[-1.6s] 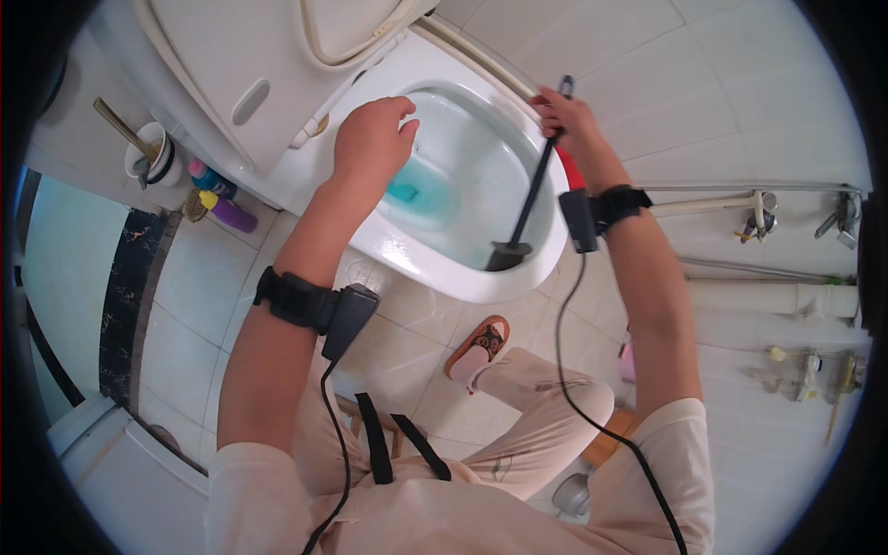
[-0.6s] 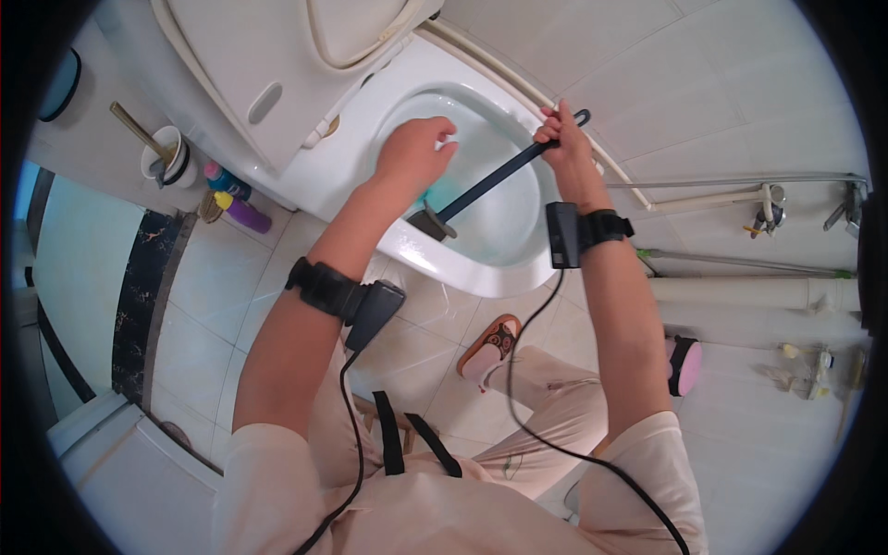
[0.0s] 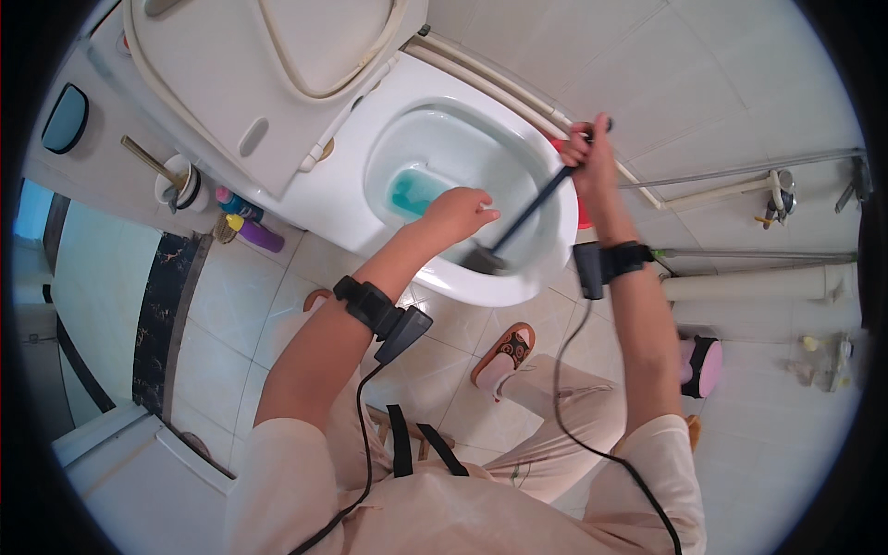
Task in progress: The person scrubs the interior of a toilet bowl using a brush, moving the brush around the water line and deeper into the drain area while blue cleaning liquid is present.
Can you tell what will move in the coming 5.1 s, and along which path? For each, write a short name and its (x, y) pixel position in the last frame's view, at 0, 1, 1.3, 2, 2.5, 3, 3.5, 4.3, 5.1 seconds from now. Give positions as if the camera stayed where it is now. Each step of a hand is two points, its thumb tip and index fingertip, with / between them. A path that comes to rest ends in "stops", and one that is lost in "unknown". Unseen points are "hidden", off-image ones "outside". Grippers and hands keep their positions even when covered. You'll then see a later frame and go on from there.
black toilet brush: (537, 203) (485, 170) (506, 178) (530, 183) (481, 172) (472, 177) (543, 181) (487, 181) (455, 167)
left hand: (489, 215)/(483, 207) (483, 198)/(475, 192) (496, 203)/(491, 203) (436, 145)/(430, 139) (432, 138)/(428, 131) (422, 135)/(418, 132) (412, 128)/(410, 128) (404, 123)/(402, 119) (395, 125)/(393, 120)
right hand: (606, 115)/(575, 129) (546, 71)/(506, 90) (570, 95)/(535, 115) (555, 88)/(533, 123) (551, 81)/(515, 104) (493, 76)/(469, 119) (579, 86)/(553, 116) (585, 120)/(545, 127) (536, 85)/(486, 110)

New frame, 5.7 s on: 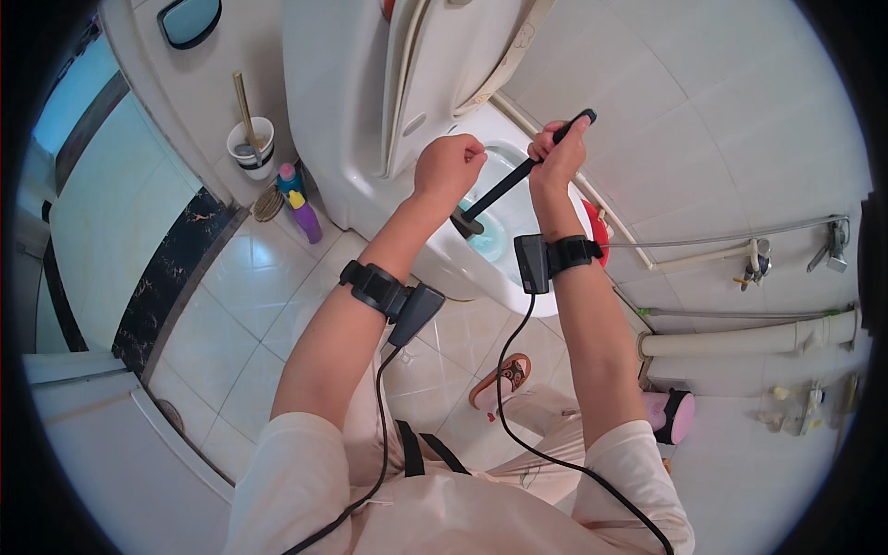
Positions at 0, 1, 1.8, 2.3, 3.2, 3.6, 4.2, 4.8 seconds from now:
black toilet brush: (516, 176) (571, 222) (554, 260) (539, 278) (545, 278) (515, 252) (526, 250) (494, 225)
left hand: (481, 157)/(477, 154) (480, 166)/(476, 162) (497, 189)/(493, 186) (497, 195)/(492, 191) (504, 202)/(500, 198) (500, 202)/(496, 198) (494, 198)/(491, 193) (493, 194)/(488, 190)
right hand: (589, 118)/(553, 131) (608, 152)/(583, 176) (562, 248)/(553, 255) (560, 297)/(553, 284) (566, 300)/(559, 287) (529, 269)/(520, 259) (546, 256)/(539, 250) (503, 227)/(498, 224)

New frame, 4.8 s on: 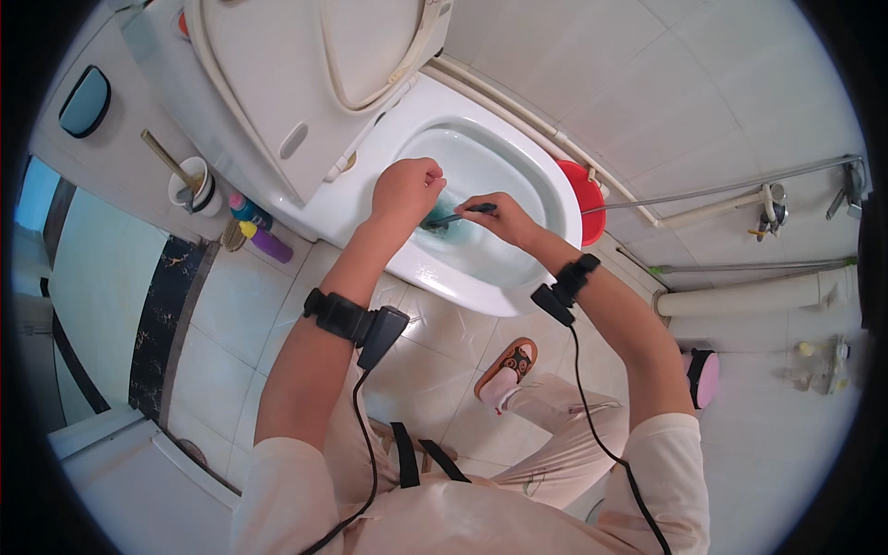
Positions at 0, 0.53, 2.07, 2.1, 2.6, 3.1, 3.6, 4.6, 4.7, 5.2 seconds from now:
black toilet brush: (455, 216) (487, 208) (457, 207) (461, 204) (536, 213) (535, 220) (475, 203) (453, 230) (453, 207) (444, 211)
left hand: (442, 183)/(437, 180) (436, 177)/(431, 172) (440, 183)/(435, 179) (439, 184)/(434, 180) (437, 186)/(432, 182) (438, 184)/(433, 178) (418, 174)/(413, 168) (409, 160)/(407, 156) (411, 162)/(411, 157) (405, 159)/(405, 154)
right hand: (465, 217)/(460, 214) (515, 200)/(508, 197) (493, 212)/(484, 208) (497, 208)/(487, 204) (587, 234)/(577, 224) (586, 231)/(574, 224) (512, 218)/(508, 211) (490, 263)/(493, 256) (478, 237)/(481, 232) (467, 238)/(473, 233)

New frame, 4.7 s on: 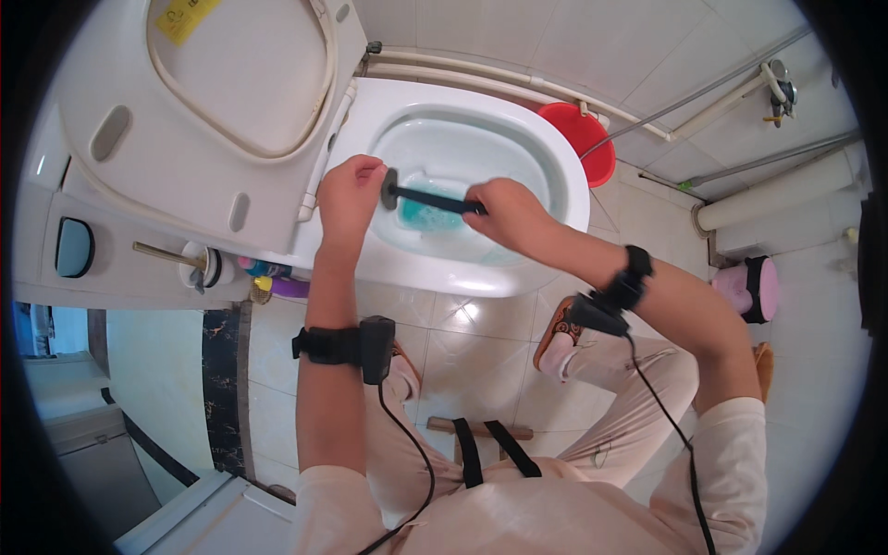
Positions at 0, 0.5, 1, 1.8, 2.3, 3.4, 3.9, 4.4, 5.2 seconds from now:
black toilet brush: (433, 201) (425, 209) (432, 181) (417, 225) (423, 233) (472, 246) (499, 242) (513, 240) (540, 198)
left hand: (378, 172)/(378, 167) (370, 172)/(370, 166) (371, 166)/(373, 161) (361, 166)/(361, 163) (357, 169)/(356, 163) (373, 178)/(371, 172) (387, 186)/(384, 180) (380, 191)/(377, 183) (387, 186)/(383, 181)
right hand: (468, 222)/(471, 215) (457, 227)/(463, 220) (459, 207)/(465, 202) (454, 247)/(457, 236) (469, 260)/(471, 253) (546, 236)/(539, 230) (573, 230)/(566, 224) (590, 232)/(588, 221) (596, 207)/(577, 195)

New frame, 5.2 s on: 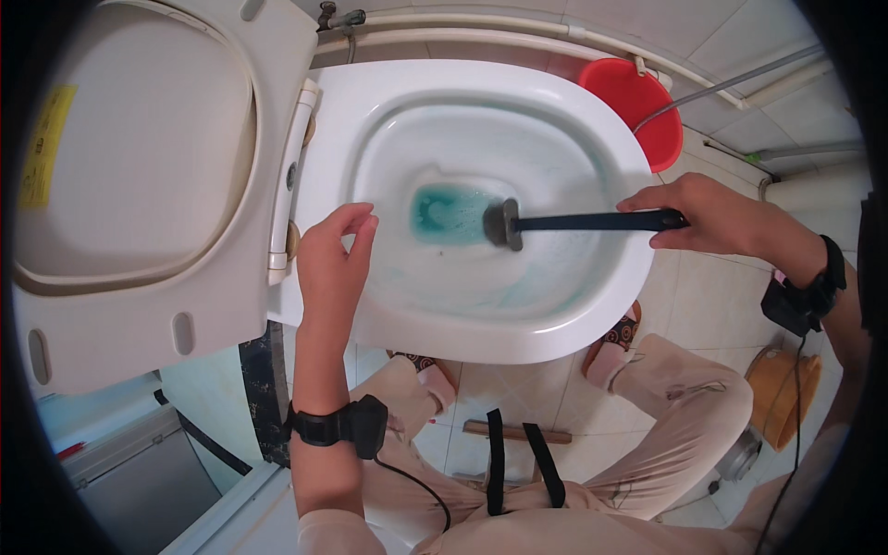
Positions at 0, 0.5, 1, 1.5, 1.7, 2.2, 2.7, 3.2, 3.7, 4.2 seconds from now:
black toilet brush: (583, 222) (562, 248) (523, 248) (536, 236) (594, 230) (580, 216) (521, 220) (534, 242) (497, 245) (468, 206)
left hand: (370, 221)/(367, 210) (375, 197)/(370, 180) (459, 229)/(468, 204) (512, 260)/(500, 255) (571, 265)/(560, 258) (558, 255)/(541, 255) (502, 259)/(488, 256) (508, 275)/(497, 271) (464, 272)/(445, 261) (429, 219)/(427, 200)
right hand: (661, 240)/(634, 219) (675, 242)/(657, 242) (602, 224)/(606, 210) (596, 217)/(610, 194) (659, 179)/(664, 155) (647, 182)/(648, 153) (582, 186)/(585, 167) (611, 216)/(621, 194) (573, 236)/(588, 226) (535, 220)/(535, 212)

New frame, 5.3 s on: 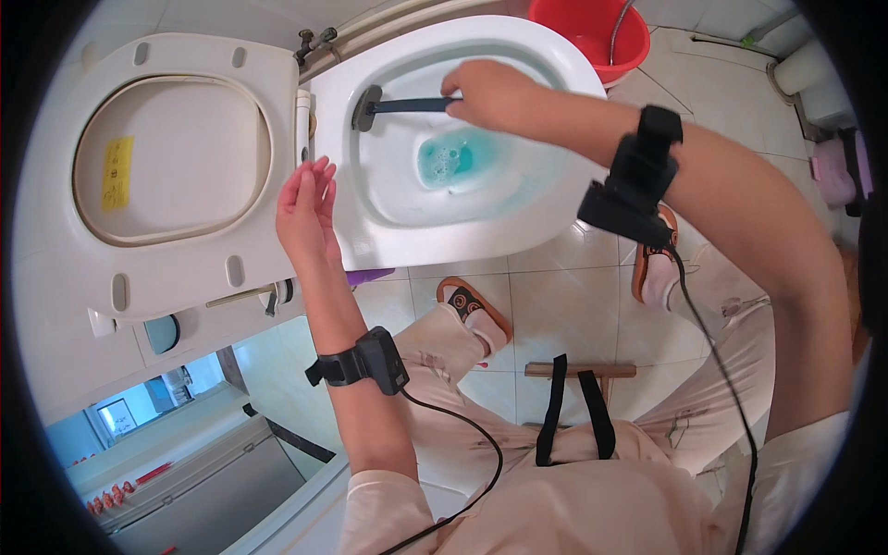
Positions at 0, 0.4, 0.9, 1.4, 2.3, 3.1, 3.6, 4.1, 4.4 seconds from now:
black toilet brush: (412, 105) (424, 169) (420, 138) (426, 127) (429, 119) (428, 145) (443, 188) (435, 168) (439, 189)
left hand: (305, 171)/(310, 163) (304, 181)/(306, 171) (310, 174)/(311, 164) (317, 174)/(315, 165) (325, 164)/(321, 157) (326, 172)/(322, 166) (315, 169)/(316, 162) stops
right hand: (461, 110)/(458, 107) (475, 173)/(467, 165) (461, 159)/(458, 147) (471, 148)/(469, 135) (470, 139)/(466, 124) (472, 160)/(468, 143) (496, 195)/(488, 183) (490, 182)/(478, 162) (500, 201)/(479, 180)

